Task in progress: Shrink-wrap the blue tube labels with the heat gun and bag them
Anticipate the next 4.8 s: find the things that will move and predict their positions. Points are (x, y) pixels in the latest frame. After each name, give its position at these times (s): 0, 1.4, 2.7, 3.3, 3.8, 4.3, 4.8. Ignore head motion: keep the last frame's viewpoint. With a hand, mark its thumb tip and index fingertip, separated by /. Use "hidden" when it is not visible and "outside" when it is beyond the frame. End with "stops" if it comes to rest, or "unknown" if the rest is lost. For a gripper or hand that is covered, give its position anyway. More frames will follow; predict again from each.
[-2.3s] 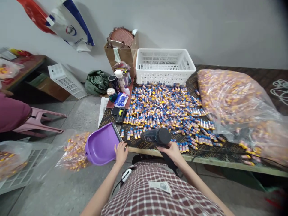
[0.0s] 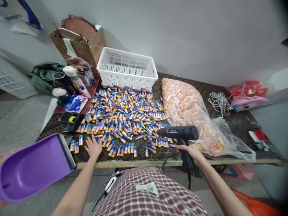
black heat gun: (181, 134) (165, 110) (170, 94) (174, 93) (174, 87) (157, 92) (149, 95)
left hand: (101, 138)/(92, 135) (90, 140)/(81, 140) (98, 149)/(92, 147) stops
right hand: (176, 145)/(177, 142) (162, 119)/(163, 118) (167, 102)/(168, 99) (172, 101)/(173, 99) (169, 95)/(171, 94) (157, 100)/(158, 98) (151, 104)/(151, 102)

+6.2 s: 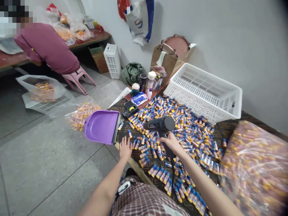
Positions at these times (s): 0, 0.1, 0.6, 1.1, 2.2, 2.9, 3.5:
black heat gun: (161, 125) (161, 128) (220, 180) (236, 210) (165, 139) (180, 137) (254, 162)
left hand: (131, 144)/(129, 138) (131, 144)/(129, 138) (152, 132)/(150, 124) (159, 149)/(159, 142) (128, 139)/(131, 138) (146, 113)/(149, 113) (184, 132)/(184, 124)
right hand: (160, 138)/(160, 134) (161, 142)/(161, 138) (208, 191)/(210, 188) outside (161, 152)/(162, 147) (173, 146)/(175, 142) (232, 163)/(236, 168)

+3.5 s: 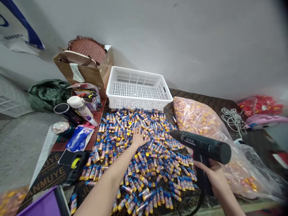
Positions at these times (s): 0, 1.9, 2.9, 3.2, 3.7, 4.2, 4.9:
black heat gun: (201, 148) hidden (135, 139) (127, 126) (125, 144) (137, 141) (139, 115)
left hand: (149, 140)/(145, 130) (101, 188)/(102, 178) (99, 190)/(99, 177) stops

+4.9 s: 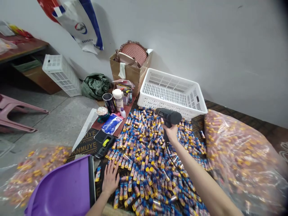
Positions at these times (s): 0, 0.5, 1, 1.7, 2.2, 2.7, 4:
black heat gun: (169, 118) (187, 142) (179, 156) outside outside outside outside
left hand: (117, 173)/(119, 162) (118, 173)/(119, 162) (116, 174)/(117, 165) (126, 188)/(129, 181) (203, 213)/(207, 198) (194, 196)/(195, 183) (175, 208)/(177, 193)
right hand: (163, 125)/(165, 124) (182, 153)/(184, 151) (175, 173)/(176, 170) outside outside outside outside

